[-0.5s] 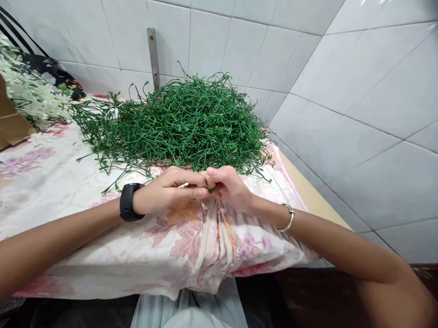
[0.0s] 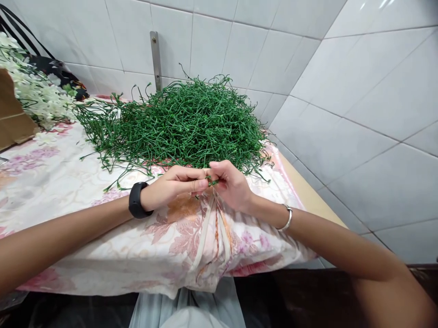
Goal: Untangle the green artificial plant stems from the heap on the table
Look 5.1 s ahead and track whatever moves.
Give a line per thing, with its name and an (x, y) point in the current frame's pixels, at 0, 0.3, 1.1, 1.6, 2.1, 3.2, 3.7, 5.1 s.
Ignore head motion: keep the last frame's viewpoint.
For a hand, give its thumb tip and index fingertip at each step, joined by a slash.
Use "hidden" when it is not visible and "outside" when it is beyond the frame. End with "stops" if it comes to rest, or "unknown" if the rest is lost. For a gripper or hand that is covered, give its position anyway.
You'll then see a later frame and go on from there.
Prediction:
green artificial plant stem: (212, 182) (213, 180) (257, 148) hidden hidden hidden hidden hidden
green artificial plant stem: (204, 193) (204, 191) (182, 178) (192, 176) (192, 169) (202, 155) (213, 143) hidden
left hand: (208, 184)/(195, 195) (208, 182)/(194, 195) (190, 155)/(187, 167) (197, 165)/(197, 165) (192, 167)/(199, 152) (189, 164)/(197, 155) (187, 156)/(187, 136) (150, 110)/(125, 75)
right hand: (212, 161)/(226, 181) (212, 162)/(227, 180) (263, 124)/(256, 156) (201, 74)/(201, 64) (206, 155)/(199, 120) (225, 149)/(222, 148) (238, 136)/(236, 137) (193, 95)/(178, 83)

